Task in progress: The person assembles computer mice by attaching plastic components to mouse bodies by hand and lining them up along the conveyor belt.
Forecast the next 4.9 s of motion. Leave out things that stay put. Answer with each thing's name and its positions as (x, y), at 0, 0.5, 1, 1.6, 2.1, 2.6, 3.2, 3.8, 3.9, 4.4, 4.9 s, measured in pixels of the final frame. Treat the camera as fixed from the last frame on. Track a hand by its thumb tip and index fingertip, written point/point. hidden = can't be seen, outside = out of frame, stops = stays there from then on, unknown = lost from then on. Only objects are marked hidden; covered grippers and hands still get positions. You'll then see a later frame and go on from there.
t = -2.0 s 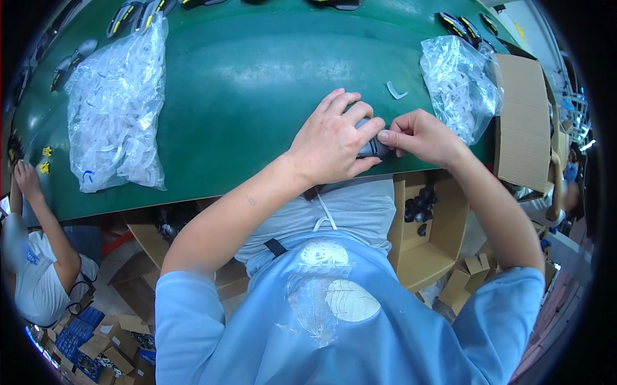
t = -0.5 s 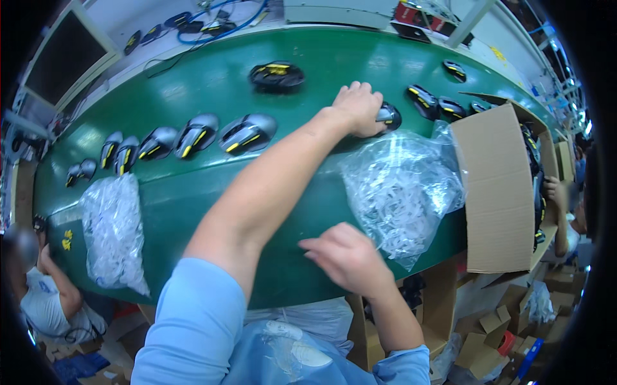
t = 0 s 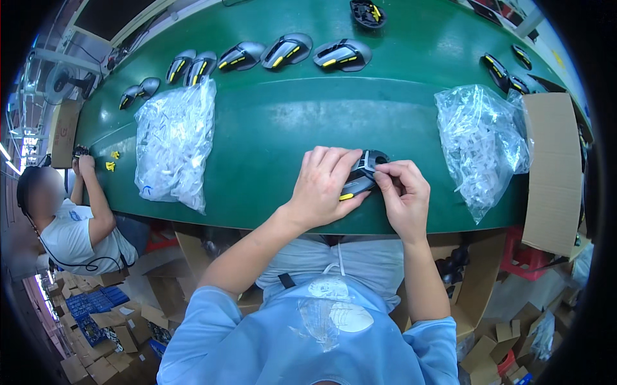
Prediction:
grey and black mouse with yellow buttons: (361, 175) (366, 175) (360, 180) (344, 176) (326, 176) (350, 187) (374, 186) (374, 189) (376, 190) (377, 184) (388, 187)
left hand: (361, 192)/(359, 150) (362, 192)/(374, 154) (362, 195)/(369, 157) (345, 187)/(357, 157) (332, 186)/(347, 156) (348, 203)/(362, 168) (364, 200)/(373, 159) (365, 203)/(376, 160) (365, 204)/(376, 160) (379, 201)/(381, 165) (384, 203)/(387, 170)
right hand: (378, 174)/(378, 167) (375, 202)/(379, 175) (374, 182)/(378, 175) (359, 206)/(358, 175) (451, 227)/(450, 226) (458, 238)/(464, 233) (397, 186)/(398, 167) (381, 207)/(386, 166) (387, 205)/(393, 169) (386, 197)/(388, 177) (391, 187)/(410, 189)

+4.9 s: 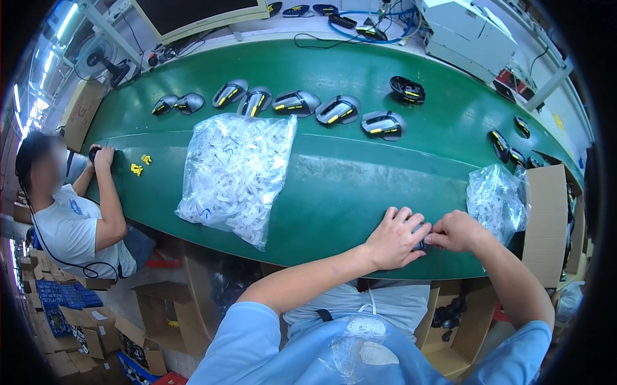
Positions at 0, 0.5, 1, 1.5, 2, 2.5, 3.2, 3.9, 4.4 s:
grey and black mouse with yellow buttons: (418, 240) (421, 235) (418, 240) (440, 146) (439, 125) stops
black smartphone: hidden hidden hidden hidden hidden hidden hidden (258, 233) (310, 61)
grey mouse back cover: (426, 236) (428, 235) (441, 191) (448, 146) (447, 134) stops
left hand: (419, 252)/(426, 225) (416, 248)/(426, 217) (414, 254)/(423, 222) (447, 170)/(445, 133) (287, 316)/(285, 318) (293, 304)/(289, 295) (289, 315)/(297, 319) (276, 259)/(235, 225) (316, 83)/(284, 58)
right hand: (426, 239)/(438, 242) (424, 228)/(431, 239) (422, 235)/(437, 235) (424, 235)/(424, 240) (424, 234)/(427, 236) (424, 233)/(427, 237) (421, 242)/(426, 244) (347, 220)/(350, 216) (334, 201)/(336, 198)

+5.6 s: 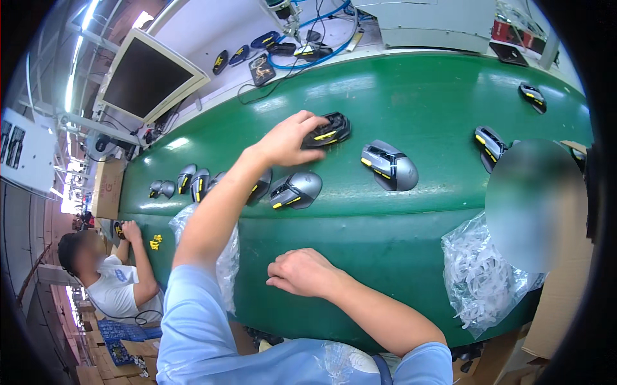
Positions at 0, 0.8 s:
black and grey mouse shell with yellow parts: (326, 131) (322, 159)
left hand: (323, 157)/(324, 119) (321, 145)/(301, 141)

